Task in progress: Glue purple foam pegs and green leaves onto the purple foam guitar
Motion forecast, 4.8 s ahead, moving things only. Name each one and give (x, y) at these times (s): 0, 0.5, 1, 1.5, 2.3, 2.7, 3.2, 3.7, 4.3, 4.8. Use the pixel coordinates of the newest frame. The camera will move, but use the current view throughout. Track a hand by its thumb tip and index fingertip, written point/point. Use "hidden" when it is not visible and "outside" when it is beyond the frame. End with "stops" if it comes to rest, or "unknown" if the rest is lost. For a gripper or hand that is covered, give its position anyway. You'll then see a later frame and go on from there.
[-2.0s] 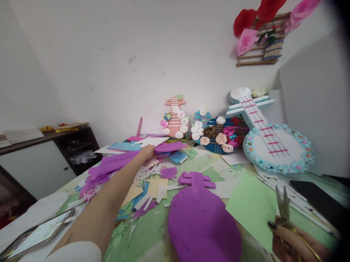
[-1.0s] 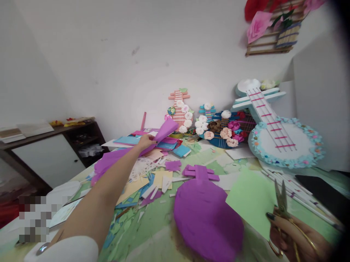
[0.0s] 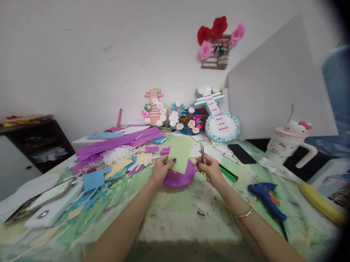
gold-handled scissors: (205, 160) (204, 162) (201, 165) (195, 175) (193, 177) stops
left hand: (177, 160)/(177, 156) (173, 164)/(173, 159) (172, 160)/(171, 160) (169, 156)/(167, 159) (172, 165)/(170, 167) stops
right hand: (198, 166)/(198, 161) (198, 162)/(196, 165) (196, 166)/(196, 173) (189, 177)/(193, 185) (187, 181)/(195, 188) (188, 181)/(197, 187) (188, 182)/(195, 189) (188, 182)/(193, 189) (187, 183)/(192, 188) (188, 183)/(196, 189)

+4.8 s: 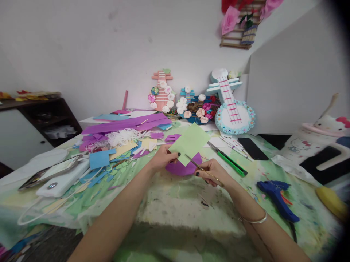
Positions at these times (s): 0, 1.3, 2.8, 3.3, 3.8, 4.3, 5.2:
light green paper sheet: (189, 144) (185, 131) (176, 138) (175, 139) (169, 133) (185, 138) (200, 144)
gold-handled scissors: (200, 168) (203, 162) (200, 165) (200, 165) (215, 153) (212, 157) (201, 164)
left hand: (179, 156)/(178, 156) (180, 147)/(178, 145) (191, 156)/(189, 155) (190, 156)/(188, 156) (180, 150)/(178, 151) (185, 152)/(180, 156) (189, 154)/(185, 161)
right hand: (194, 172)/(202, 180) (197, 164)/(200, 172) (192, 170)/(202, 176) (192, 169)/(204, 177) (206, 153)/(211, 161) (206, 156)/(204, 163) (196, 166)/(202, 176)

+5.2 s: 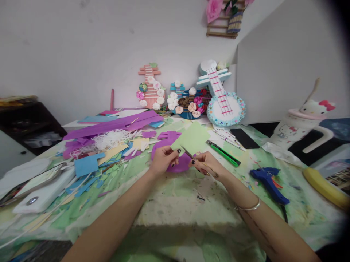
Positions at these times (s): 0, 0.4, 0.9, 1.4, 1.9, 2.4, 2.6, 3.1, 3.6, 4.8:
light green paper sheet: (192, 139) (192, 140) (193, 140) (191, 142) (193, 140) (185, 131) (172, 129) (172, 135) (171, 129) (171, 133)
left hand: (182, 150)/(178, 157) (182, 151)/(179, 159) (182, 152)/(179, 159) (182, 152)/(179, 159) (181, 152)/(177, 158) (181, 150)/(176, 147) (180, 149)/(176, 147) (175, 146)/(177, 151) (180, 149)/(174, 151) (181, 151)/(176, 152)
right hand: (189, 162)/(196, 171) (188, 160)/(198, 170) (188, 164)/(201, 170) (188, 165)/(200, 171) (187, 165)/(199, 171) (190, 159)/(192, 167) (189, 160)/(191, 166) (188, 162)/(193, 167) (186, 164)/(190, 169) (185, 168)/(192, 171)

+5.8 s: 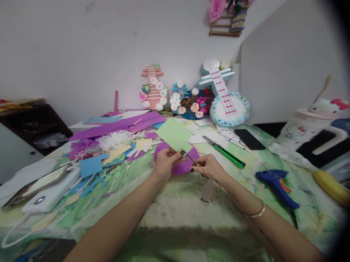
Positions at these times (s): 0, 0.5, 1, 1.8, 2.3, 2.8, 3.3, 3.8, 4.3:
light green paper sheet: (174, 134) (174, 134) (153, 125) (145, 146) stops
gold-handled scissors: (196, 163) (197, 164) (208, 147) (207, 150) (206, 153) (215, 157) stops
small light green paper square: (186, 147) (185, 150) (178, 152) (178, 153) (178, 152) (190, 155) (193, 156) stops
left hand: (185, 152)/(180, 153) (185, 153)/(180, 152) (153, 141)/(150, 141) (179, 156)/(175, 152) (177, 156)/(176, 149) (191, 159)/(188, 152) (190, 159)/(190, 158) (191, 159)/(188, 159) (193, 160)/(190, 160)
right hand: (188, 170)/(193, 173) (189, 170)/(193, 173) (200, 150)/(204, 155) (205, 155)/(207, 151) (209, 155)/(209, 150) (195, 159)/(191, 157) (196, 158)/(196, 156) (195, 159)/(195, 156) (195, 160)/(198, 159)

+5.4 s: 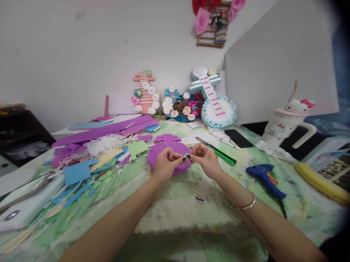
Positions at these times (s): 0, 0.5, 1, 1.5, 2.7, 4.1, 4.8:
small light green paper square: (185, 156) (187, 161) (188, 163) (187, 162) (184, 158) (169, 152) (174, 150)
left hand: (186, 158)/(171, 159) (188, 161)/(173, 162) (189, 163)/(174, 164) (188, 163)/(174, 163) (183, 158)/(176, 156) (169, 150)/(170, 149) (174, 148)/(170, 148)
right hand: (188, 156)/(192, 154) (190, 160)/(189, 161) (193, 163)/(191, 163) (191, 163)/(189, 162) (191, 159)/(187, 163) (203, 155)/(205, 152) (206, 154)/(208, 150)

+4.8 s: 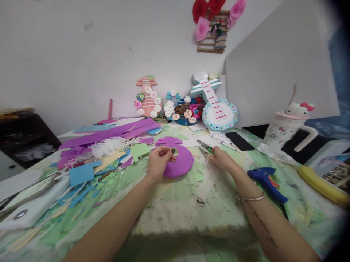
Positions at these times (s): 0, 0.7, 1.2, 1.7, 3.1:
gold-handled scissors: (209, 154) (188, 162) stops
small light green paper square: (175, 153) (179, 154) (180, 155) (180, 155) (175, 161)
left hand: (175, 150)/(171, 151) (179, 153)/(178, 156) (180, 154)/(179, 157) (180, 153)/(180, 158) (176, 159)/(173, 165)
right hand: (207, 157)/(209, 153) (181, 167)/(190, 168) (180, 167)/(188, 167) (181, 166)/(191, 168) (183, 170)/(194, 172)

